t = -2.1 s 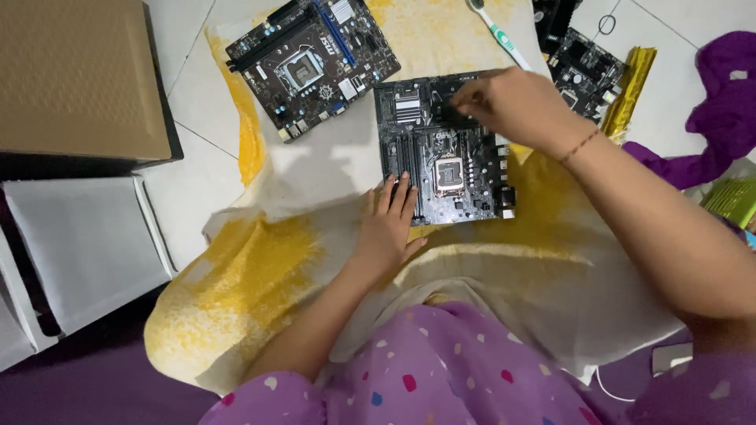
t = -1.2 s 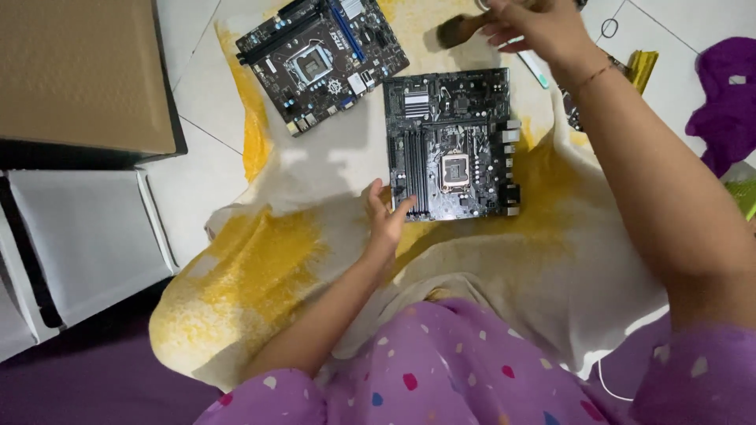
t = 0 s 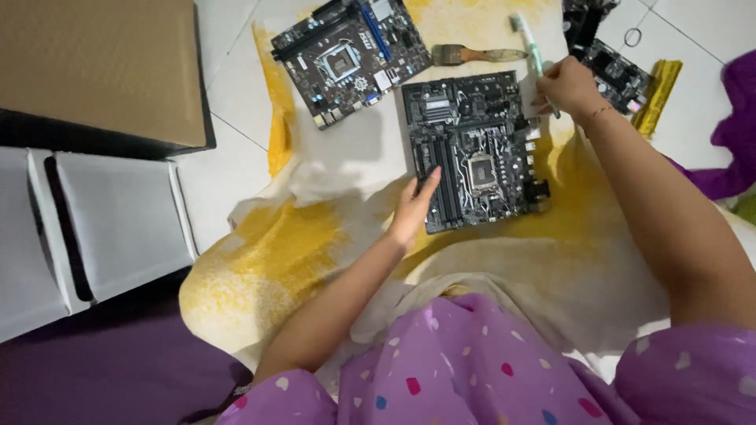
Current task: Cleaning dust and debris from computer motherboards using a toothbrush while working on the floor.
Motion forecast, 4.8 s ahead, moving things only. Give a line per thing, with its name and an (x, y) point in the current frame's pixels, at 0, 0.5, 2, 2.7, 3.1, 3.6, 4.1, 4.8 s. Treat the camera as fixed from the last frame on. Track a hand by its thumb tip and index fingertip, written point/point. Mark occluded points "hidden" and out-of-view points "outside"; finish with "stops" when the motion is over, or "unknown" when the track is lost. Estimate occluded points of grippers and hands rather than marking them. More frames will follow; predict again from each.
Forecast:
black motherboard with silver heatsink: (471, 151) (472, 146) (551, 113) (463, 121) (462, 106) (433, 97) stops
green and white toothbrush: (535, 59) (553, 79) hidden (527, 49) (524, 62) (479, 82) (439, 69) (434, 105)
left hand: (436, 172)/(414, 178) (440, 169)/(413, 168) (442, 126)/(459, 122) (418, 141)/(398, 153) (416, 137)/(398, 148) (393, 129)/(389, 129) (419, 146)/(394, 145) (418, 151)/(413, 143)
right hand: (537, 83)/(537, 98) (550, 98)/(552, 99) outside (554, 89)/(551, 73) (556, 107)/(543, 87) (505, 119)/(494, 107) (475, 94)/(468, 86) (470, 112)/(459, 111)

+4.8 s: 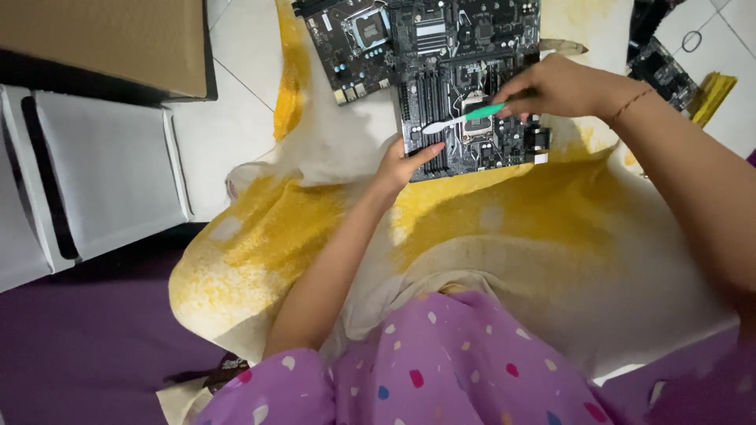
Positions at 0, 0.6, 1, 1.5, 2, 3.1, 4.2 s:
green and white toothbrush: (477, 114) (475, 109) (476, 104) (475, 80) (477, 77) (487, 108) (491, 81)
left hand: (441, 147)/(434, 134) (443, 144)/(429, 130) (443, 144)/(433, 130) (442, 145)/(432, 129) (442, 145)/(432, 129) (442, 145)/(414, 129) (442, 145)/(433, 131)
right hand: (505, 110)/(492, 105) (504, 102)/(492, 97) (501, 98)/(494, 95) (505, 85)/(498, 79) (506, 82)/(502, 76) (518, 95)/(511, 102) (520, 81)/(520, 86)

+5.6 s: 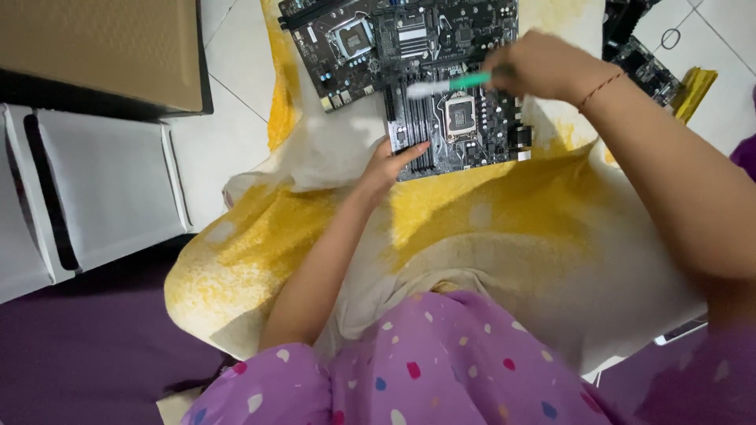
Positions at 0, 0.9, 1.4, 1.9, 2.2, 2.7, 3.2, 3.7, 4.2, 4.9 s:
green and white toothbrush: (463, 83) (456, 79) (460, 127) (460, 76) (462, 93) (467, 116) (469, 82) (471, 118) (469, 80) (466, 76)
left hand: (428, 145)/(405, 131) (426, 145)/(399, 133) (425, 148)/(421, 138) (426, 147)/(422, 134) (427, 147)/(418, 137) (425, 148)/(421, 137) (426, 145)/(402, 133) (426, 147)/(410, 135) (426, 147)/(418, 135) (427, 146)/(419, 134)
right hand: (486, 88)/(485, 88) (476, 88)/(477, 92) (480, 116)/(476, 121) (483, 85)/(488, 89) (486, 94)/(487, 100) (491, 104)/(487, 108) (491, 85)/(493, 89) (492, 109)/(492, 115) (494, 84)/(494, 84) (489, 86)/(489, 85)

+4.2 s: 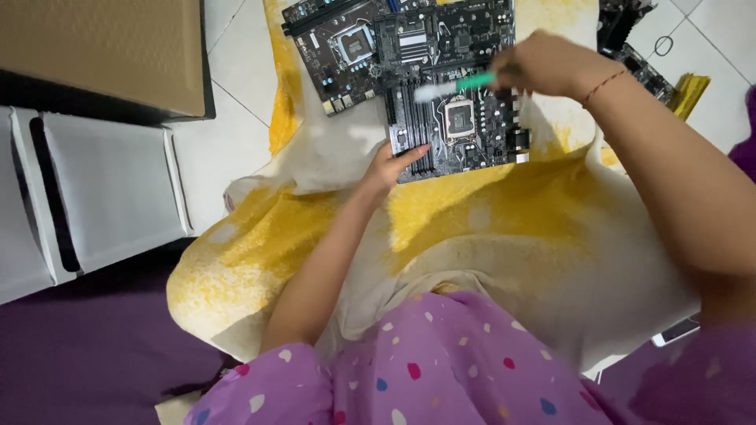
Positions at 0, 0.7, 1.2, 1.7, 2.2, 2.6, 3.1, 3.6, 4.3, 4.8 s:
green and white toothbrush: (470, 83) (468, 78) (466, 127) (460, 87) (459, 122) (461, 120) (468, 78) (467, 124) (460, 126) (462, 78)
right hand: (495, 87)/(495, 87) (490, 88)/(490, 88) (485, 116)/(488, 124) (480, 97)/(479, 96) (478, 114)/(473, 113) (480, 113)/(476, 114) (488, 90)/(487, 88) (487, 114)/(487, 121) (483, 116)/(480, 123) (483, 89)/(488, 89)

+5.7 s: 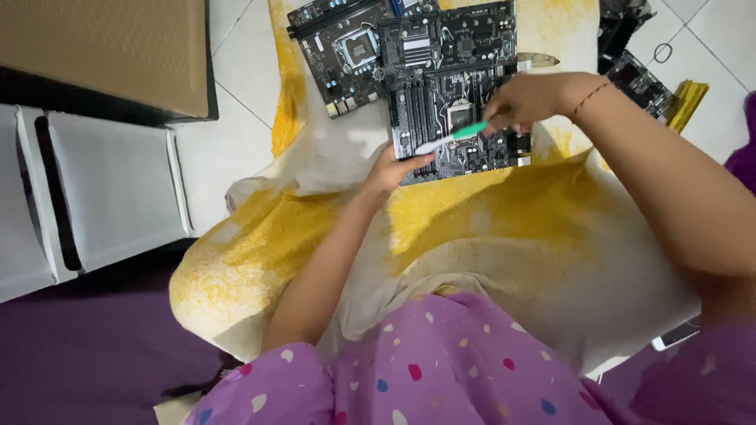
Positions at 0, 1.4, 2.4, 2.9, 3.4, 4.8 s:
green and white toothbrush: (467, 132) (471, 116) (463, 103) (462, 145) (461, 131) (474, 124)
left hand: (433, 159)/(426, 143) (436, 164)/(424, 142) (415, 134)/(401, 133) (401, 127)/(402, 128) (406, 124)/(395, 128) (406, 124)/(401, 122)
right hand: (486, 122)/(490, 132) (492, 115)/(495, 121) (483, 108)/(483, 109) (477, 146)/(481, 149) (479, 130)/(485, 138) (493, 127)/(497, 133)

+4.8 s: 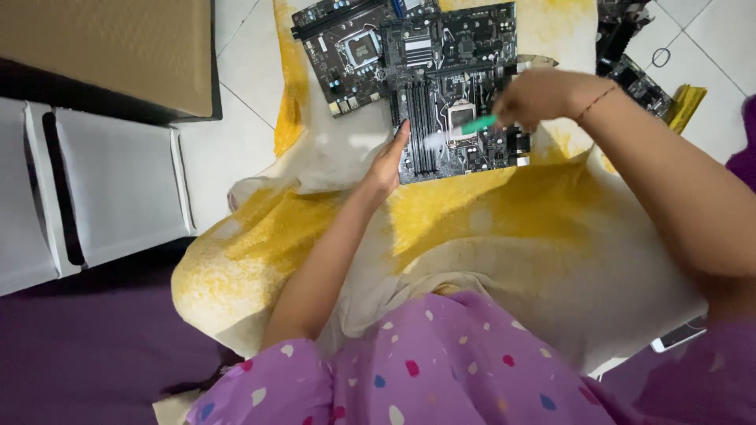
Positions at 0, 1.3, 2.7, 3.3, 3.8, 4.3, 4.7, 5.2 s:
green and white toothbrush: (475, 125) (468, 123) (460, 83) (473, 82) (452, 94) (463, 86) (465, 87) (471, 93)
right hand: (494, 128)/(498, 135) (489, 128)/(488, 126) (479, 93)/(484, 87) (486, 89)/(490, 82) (470, 98)/(479, 98) (476, 94)/(501, 103) (481, 94)/(498, 103) (483, 103)/(488, 101)

